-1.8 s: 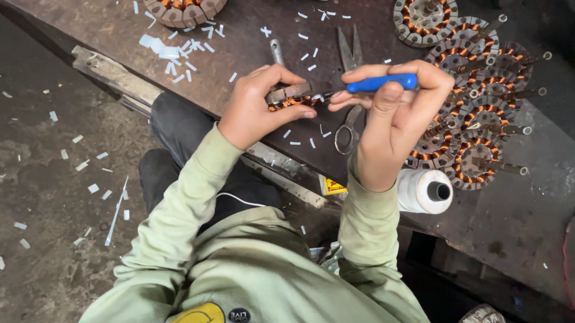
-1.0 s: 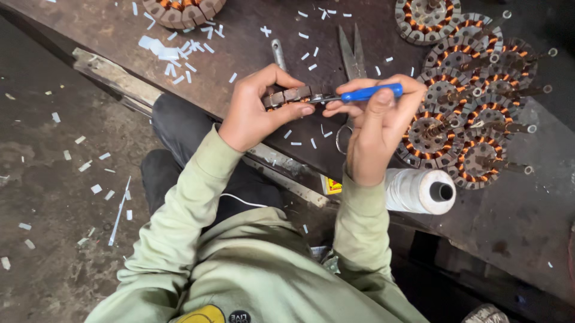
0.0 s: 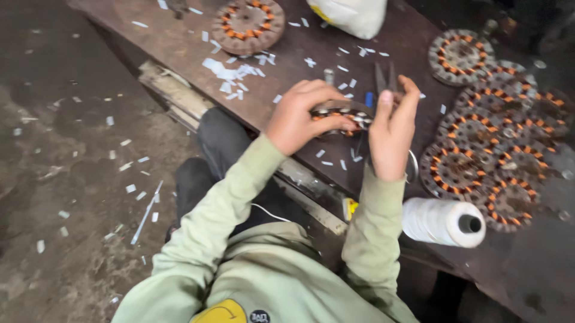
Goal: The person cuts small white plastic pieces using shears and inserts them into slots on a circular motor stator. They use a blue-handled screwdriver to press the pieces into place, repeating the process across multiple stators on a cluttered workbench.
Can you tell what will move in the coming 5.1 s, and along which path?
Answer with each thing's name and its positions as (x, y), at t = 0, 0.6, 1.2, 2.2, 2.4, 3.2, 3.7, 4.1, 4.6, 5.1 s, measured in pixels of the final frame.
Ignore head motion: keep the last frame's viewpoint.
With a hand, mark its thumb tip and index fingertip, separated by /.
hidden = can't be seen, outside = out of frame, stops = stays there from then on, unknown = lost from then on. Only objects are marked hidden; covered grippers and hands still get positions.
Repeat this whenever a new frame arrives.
copper-wound motor stator with shaft: (341, 118) (329, 115) (325, 122) (333, 121) (334, 121) (324, 115) (324, 117) (325, 116) (329, 113) (331, 112)
small white plastic piece: hidden hidden (215, 48) (346, 93) (344, 95) (346, 113) (346, 122) (339, 122) (344, 119) (349, 119)
left hand: (347, 124)/(343, 101) (232, 73)/(220, 62) (222, 57)/(212, 50) (341, 84)/(346, 77) (342, 80)/(348, 77) (327, 115)/(335, 96) (328, 125)/(332, 106) (327, 125)/(333, 108) (337, 125)/(340, 106) (339, 125)/(342, 108)
right hand: (387, 92)/(401, 81) (348, 104)/(351, 98) (341, 115)/(341, 104) (353, 100)/(356, 90) (352, 99)/(352, 86) (356, 124)/(356, 118) (355, 128)/(355, 125) (346, 126)/(348, 125) (351, 134)/(349, 122) (357, 143)/(352, 123)

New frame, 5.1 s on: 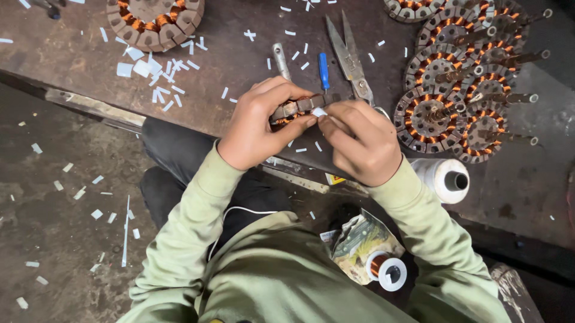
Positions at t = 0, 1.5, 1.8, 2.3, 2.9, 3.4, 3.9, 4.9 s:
copper-wound motor stator with shaft: (296, 108) (303, 141) (310, 137) (301, 109) (306, 110) (291, 114) (297, 108) (302, 111)
blue-handled screwdriver: (325, 87) (325, 87) (325, 87) (330, 87) (441, 56) (374, 78) (349, 160) (256, 173)
left hand: (310, 121)/(308, 100) (303, 158)/(305, 134) (311, 155)/(311, 130) (312, 118)/(295, 95) (322, 123)/(304, 96) (316, 123)/(299, 97) (305, 117)/(295, 93) (313, 120)/(293, 101)
right hand: (334, 136)/(324, 118) (301, 161)/(322, 132) (306, 154)/(328, 126) (326, 85)/(346, 86) (437, 77)/(426, 42) (359, 82)/(384, 55) (332, 133)/(355, 133) (253, 171)/(254, 143)

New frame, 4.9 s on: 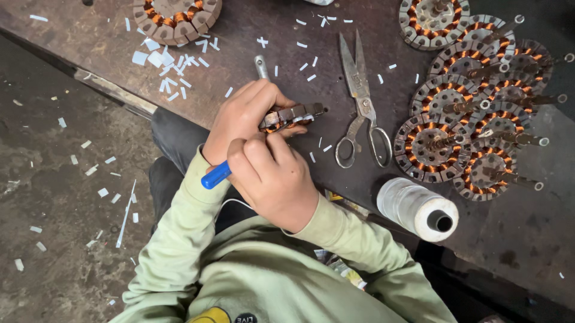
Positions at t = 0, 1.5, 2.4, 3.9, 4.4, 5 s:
copper-wound motor stator with shaft: (289, 117) (286, 116) (268, 126) (277, 125) (287, 119) (289, 117)
blue-handled screwdriver: (229, 168) (334, 105) (337, 97) stops
small white plastic piece: hidden hidden (140, 64) (288, 132) (304, 127) (304, 121)
left hand: (300, 128)/(281, 106) (295, 128)/(281, 96) (140, 67)/(133, 60) (274, 135)/(283, 107) (297, 132)/(295, 108) (295, 127)/(292, 102)
right hand: (230, 166)/(232, 139) (335, 94)/(343, 90) (289, 123)/(286, 104) (305, 138)/(298, 135) (321, 139)/(312, 133) (320, 135)/(313, 130)

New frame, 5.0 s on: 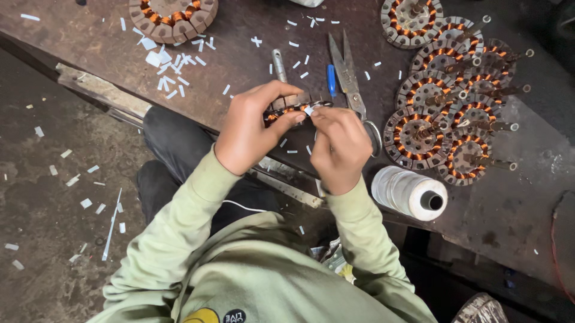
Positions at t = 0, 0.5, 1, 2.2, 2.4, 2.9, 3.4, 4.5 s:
copper-wound motor stator with shaft: (295, 107) (302, 100) (291, 114) (287, 122) (291, 123) (289, 114) (279, 111) (275, 112)
blue-handled screwdriver: (333, 93) (333, 93) (333, 93) (333, 92) (331, 91) (390, 125) (362, 99) (385, 131)
small white plastic piece: (309, 110) (311, 103) (298, 117) hidden hidden hidden hidden hidden
left hand: (300, 116)/(297, 92) (306, 111)/(303, 92) (299, 127)/(291, 105) (298, 134)/(284, 117) (299, 131)/(287, 112) (292, 127)/(282, 107) (293, 126)/(281, 98) (275, 127)/(268, 107)
right hand: (323, 123)/(318, 118) (319, 124)/(313, 117) (300, 135)/(326, 96) (325, 99)/(339, 97) (325, 97)/(336, 94) (387, 123)/(402, 86) (341, 90)/(365, 58) (395, 117)/(395, 99)

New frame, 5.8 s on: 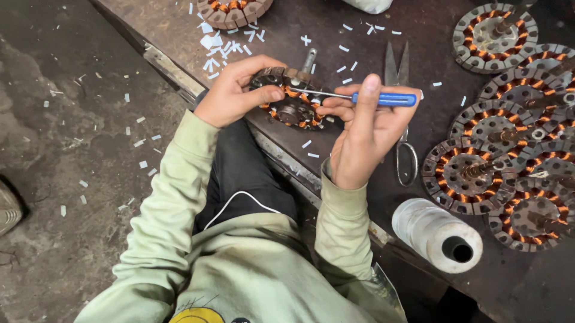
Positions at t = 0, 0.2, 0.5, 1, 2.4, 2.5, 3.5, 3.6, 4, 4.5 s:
copper-wound motor stator with shaft: (291, 97) (289, 99) (292, 102) (298, 106) (308, 90) (306, 93) (306, 93) (306, 93) (301, 87) (304, 100)
blue-handled screwdriver: (355, 98) (361, 97) (364, 98) (348, 93) (378, 59) (352, 93) (307, 126) (307, 126) hidden hidden
small white plastic piece: hidden hidden hidden hidden hidden hidden (295, 56) (306, 50) (312, 58) (315, 92)
left hand: (281, 95)/(286, 73) (281, 98)/(287, 77) (284, 101)/(292, 81) (304, 114)/(306, 93) (296, 69)/(288, 47) (243, 46)/(242, 39) (287, 54)/(295, 43) (299, 49)/(306, 29) (297, 62)/(299, 53) (294, 102)/(301, 78)
right hand: (375, 83)/(379, 88) (382, 84)/(387, 87) (375, 86)/(385, 89) (335, 91)/(354, 87) (367, 45)/(374, 50) (351, 91)/(367, 87) (303, 67)/(313, 42) (302, 55)/(311, 32) (322, 62)/(323, 55) (327, 102)/(324, 97)

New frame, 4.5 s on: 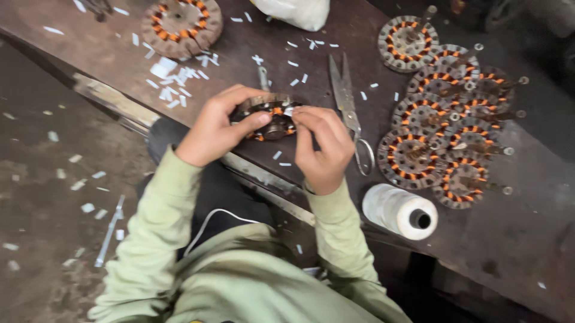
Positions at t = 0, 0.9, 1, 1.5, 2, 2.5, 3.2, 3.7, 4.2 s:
copper-wound motor stator with shaft: (271, 117) (278, 123) (279, 126) (282, 125) stops
small white plastic piece: (289, 111) (285, 125) (294, 130) stops
left hand: (267, 121)/(270, 98) (280, 134)/(277, 114) (281, 135)/(278, 115) (280, 135)/(278, 114) (281, 132)/(280, 112) stops
right hand: (301, 118)/(299, 115) (300, 138)/(291, 129) (304, 135)/(302, 131) (299, 136)/(302, 137) (300, 131)/(304, 133) (298, 132)/(301, 132) (301, 135)/(302, 133) (300, 132)/(299, 129) (300, 138)/(294, 131)

